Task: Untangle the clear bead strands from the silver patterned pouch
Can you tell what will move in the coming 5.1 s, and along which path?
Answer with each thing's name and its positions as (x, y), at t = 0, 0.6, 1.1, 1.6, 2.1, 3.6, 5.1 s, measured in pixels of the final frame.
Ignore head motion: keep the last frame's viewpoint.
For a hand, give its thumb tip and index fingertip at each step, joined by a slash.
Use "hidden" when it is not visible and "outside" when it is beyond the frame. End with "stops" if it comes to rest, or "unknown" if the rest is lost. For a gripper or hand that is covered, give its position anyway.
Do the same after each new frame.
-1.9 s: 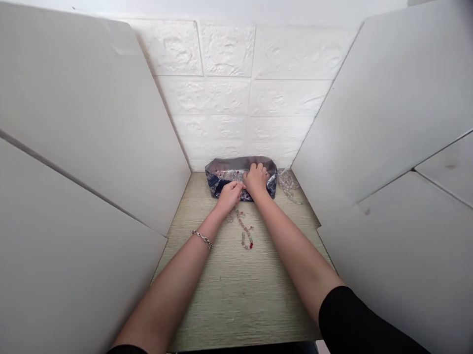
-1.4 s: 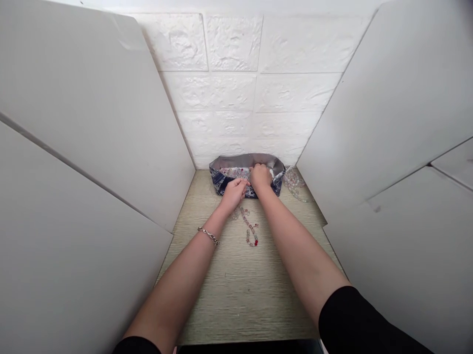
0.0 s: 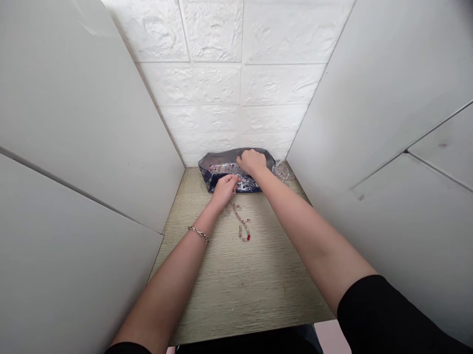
right hand: (239, 158)/(244, 160) (244, 162)/(245, 164) (243, 169)/(246, 167) (242, 172)/(241, 172) (237, 161)/(239, 167) (237, 173)/(236, 175) (237, 171)/(236, 177)

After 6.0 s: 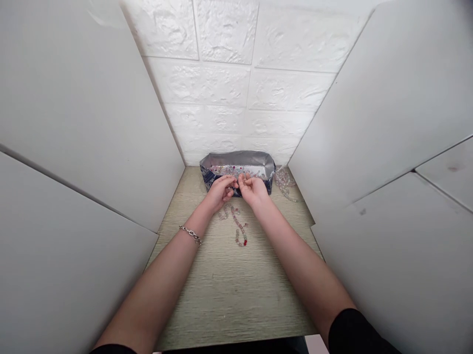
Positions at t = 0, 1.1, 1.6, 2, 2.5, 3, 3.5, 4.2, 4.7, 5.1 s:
left hand: (236, 179)/(235, 180) (236, 178)/(236, 182) (236, 178)/(236, 182) (240, 179)/(240, 183) (246, 186)/(246, 189) (240, 179)/(242, 179) (236, 178)/(238, 178) (235, 180)/(236, 183) stops
right hand: (242, 181)/(249, 174) (247, 166)/(250, 164) (256, 161)/(254, 165) (252, 167)/(251, 165) (250, 163)/(246, 164) (250, 164)/(250, 168) (237, 174)/(240, 181) stops

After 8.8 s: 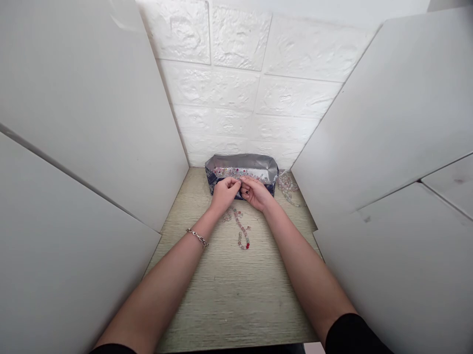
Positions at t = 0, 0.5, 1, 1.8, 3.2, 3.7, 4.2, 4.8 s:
right hand: (243, 178)/(243, 180) (243, 178)/(243, 179) (243, 178)/(243, 179) (252, 171)/(251, 172) (243, 171)/(245, 178) (249, 172)/(248, 174) (248, 175)/(247, 176) (249, 171)/(247, 177)

